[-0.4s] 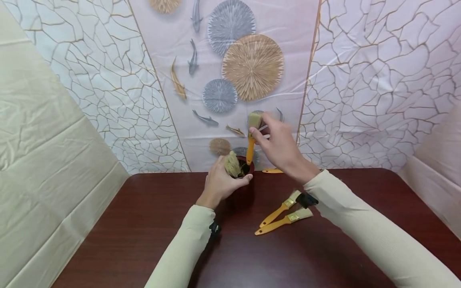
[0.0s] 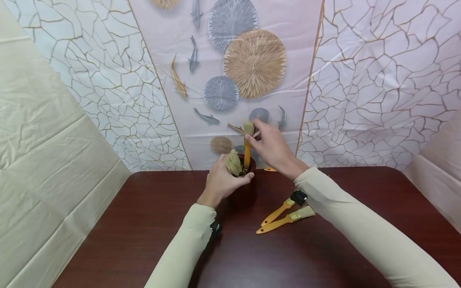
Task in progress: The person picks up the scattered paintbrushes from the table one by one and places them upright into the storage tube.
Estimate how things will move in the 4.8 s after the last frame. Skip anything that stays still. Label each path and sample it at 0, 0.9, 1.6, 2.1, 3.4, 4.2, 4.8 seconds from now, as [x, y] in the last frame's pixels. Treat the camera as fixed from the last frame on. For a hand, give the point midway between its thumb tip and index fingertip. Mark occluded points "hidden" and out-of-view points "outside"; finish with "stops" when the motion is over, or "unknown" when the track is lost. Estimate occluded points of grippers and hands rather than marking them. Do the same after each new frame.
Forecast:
yellow-handled paintbrush: [248, 147] [242, 160] stops
yellow-handled paintbrush: [272, 169] [272, 169] [283, 170] [286, 175] [296, 186] [300, 168] [272, 142]
right hand: [250, 135] [246, 153] [289, 166] [292, 178] [300, 182] [299, 156] [271, 130]

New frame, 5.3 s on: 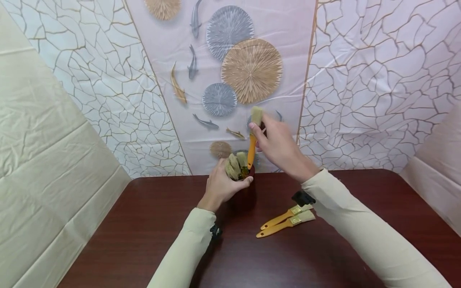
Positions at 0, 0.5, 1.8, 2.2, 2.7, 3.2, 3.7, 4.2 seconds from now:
yellow-handled paintbrush: [254, 138] [248, 156] [244, 165] stops
yellow-handled paintbrush: [286, 223] [286, 223] [286, 223] [286, 223] [288, 227] [324, 228] [326, 225] [326, 224]
right hand: [255, 128] [251, 144] [254, 161] [286, 188] [297, 225] [327, 221] [333, 212] [327, 213]

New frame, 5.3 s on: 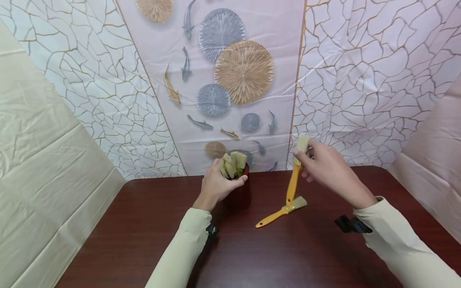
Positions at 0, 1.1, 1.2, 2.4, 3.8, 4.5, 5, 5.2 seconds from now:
yellow-handled paintbrush: [297, 168] [246, 143] [245, 146] [242, 167] stops
yellow-handled paintbrush: [282, 211] [282, 211] [282, 211] [282, 211] [294, 217] [292, 214] [293, 189] [288, 174]
right hand: [299, 154] [252, 128] [250, 131] [260, 177] [303, 211] [292, 207] [290, 178] [286, 162]

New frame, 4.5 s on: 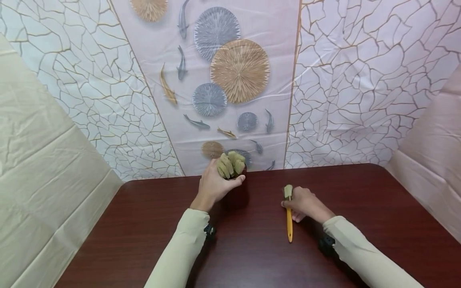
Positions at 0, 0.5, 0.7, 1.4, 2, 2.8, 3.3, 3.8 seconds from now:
yellow-handled paintbrush: [290, 213] [290, 188] [286, 173] [241, 161] [238, 168] [235, 168] [237, 169] hidden
left hand: [241, 169] [241, 168] [241, 168] [242, 170] [243, 169] [241, 170] [244, 166] [222, 164]
right hand: [290, 206] [287, 177] [283, 161] [243, 153] [244, 164] [239, 167] [254, 171] [252, 181]

